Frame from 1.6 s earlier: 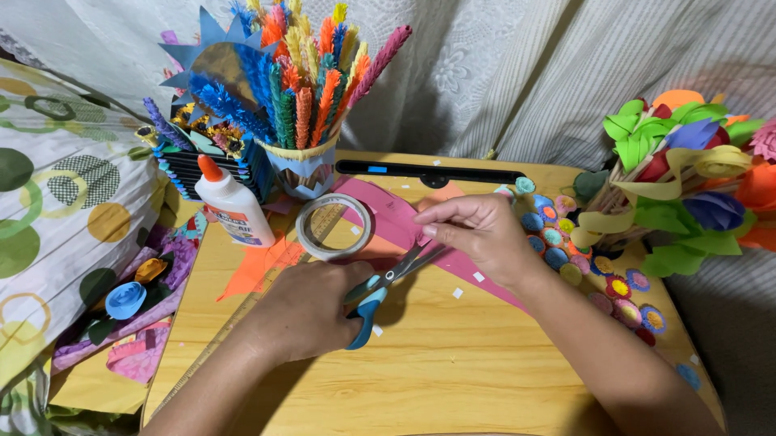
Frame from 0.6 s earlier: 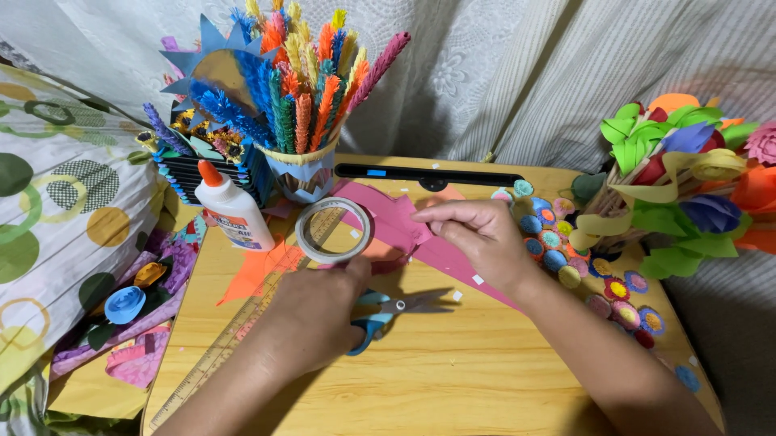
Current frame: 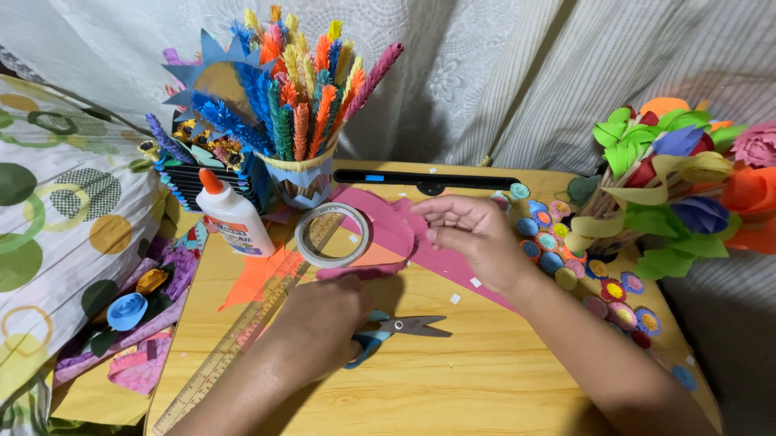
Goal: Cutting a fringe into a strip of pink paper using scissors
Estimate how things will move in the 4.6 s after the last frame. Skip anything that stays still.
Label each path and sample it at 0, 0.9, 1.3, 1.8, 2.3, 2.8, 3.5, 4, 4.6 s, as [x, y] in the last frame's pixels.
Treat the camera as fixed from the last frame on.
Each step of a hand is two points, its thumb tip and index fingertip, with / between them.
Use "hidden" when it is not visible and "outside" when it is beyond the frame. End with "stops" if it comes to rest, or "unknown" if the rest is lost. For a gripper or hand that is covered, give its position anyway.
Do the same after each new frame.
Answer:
pink fringed paper strip: [404, 260] [380, 237] [396, 217] [398, 244] [368, 228] [380, 225] [386, 222] stops
left hand: [346, 344]/[349, 324] [384, 262]/[380, 272] [347, 267]/[348, 272] [384, 271]/[387, 240] [342, 243]/[340, 248] [335, 240]/[332, 245] [346, 243]/[348, 227] [334, 237]/[328, 224] [324, 224]/[320, 222]
right hand: [429, 234]/[414, 211] [412, 280]/[391, 197] [469, 221]/[453, 153] [389, 341]/[367, 247] [413, 292]/[416, 199] [437, 223]/[443, 195] [443, 214]/[453, 179] [440, 218]/[451, 210] [439, 226]/[450, 225]

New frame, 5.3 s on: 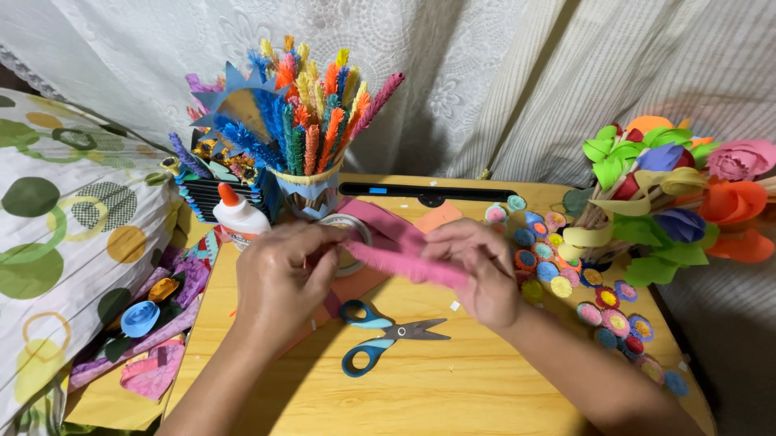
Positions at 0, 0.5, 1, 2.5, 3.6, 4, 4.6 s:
pink fringed paper strip: [404, 265] [349, 290] [373, 277] [393, 233] [407, 235] [404, 219] [428, 197]
left hand: [341, 250]/[349, 244] [367, 289]/[362, 292] [387, 289]/[387, 267] [347, 251]/[324, 214] [372, 270]/[365, 237] [358, 262]/[352, 224] [340, 249]/[333, 212]
right hand: [467, 250]/[431, 241] [400, 274]/[373, 238] [393, 284]/[390, 274] [430, 226]/[436, 218] [449, 210]/[457, 204] [476, 191]/[483, 190] [540, 159]/[549, 164]

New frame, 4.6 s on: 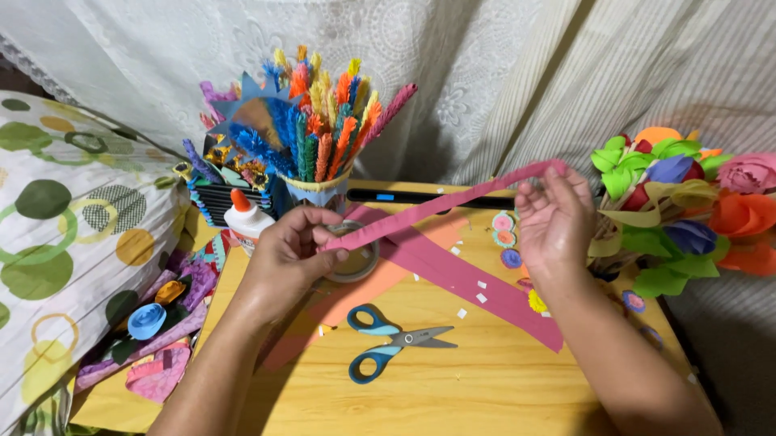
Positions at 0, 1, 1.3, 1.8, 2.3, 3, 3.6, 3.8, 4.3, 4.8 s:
pink fringed paper strip: [439, 205] [410, 217] [404, 219] [398, 229] [425, 254] [406, 268] [403, 241] [391, 260] [410, 295] [395, 324]
left hand: [351, 255]/[344, 218] [379, 266]/[377, 247] [393, 278]/[394, 253] [398, 283]/[395, 238] [392, 297]/[394, 271] [410, 303]/[409, 258] [366, 273]/[362, 228] [370, 288]/[370, 238] [397, 333]/[409, 294] [405, 280]/[402, 261]
right hand: [552, 168]/[561, 174] [452, 236]/[461, 203] [432, 257]/[444, 216] [424, 273]/[428, 236] [469, 238]/[466, 200] [430, 258]/[432, 248] [498, 199]/[506, 197] [510, 191]/[518, 192] [492, 197]/[500, 196] [401, 274]/[404, 262]

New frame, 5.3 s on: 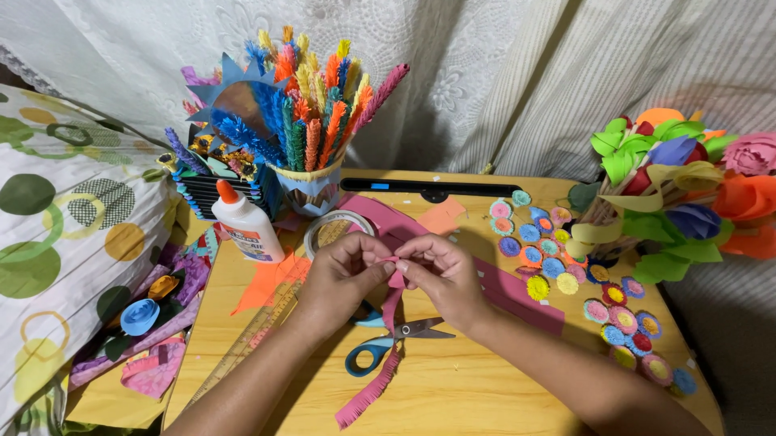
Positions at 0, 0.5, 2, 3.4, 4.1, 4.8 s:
pink fringed paper strip: [390, 315] [390, 317] [390, 319] [433, 318] [422, 296] [432, 281]
left hand: [395, 266]/[392, 253] [397, 270]/[396, 257] [398, 268]/[400, 261] [453, 214]/[460, 203] [420, 180]/[424, 166] [434, 172]/[437, 161]
right hand: [396, 266]/[396, 253] [399, 265]/[399, 257] [402, 267]/[402, 263] [463, 211]/[483, 187] [430, 182]/[431, 158] [447, 169]/[448, 153]

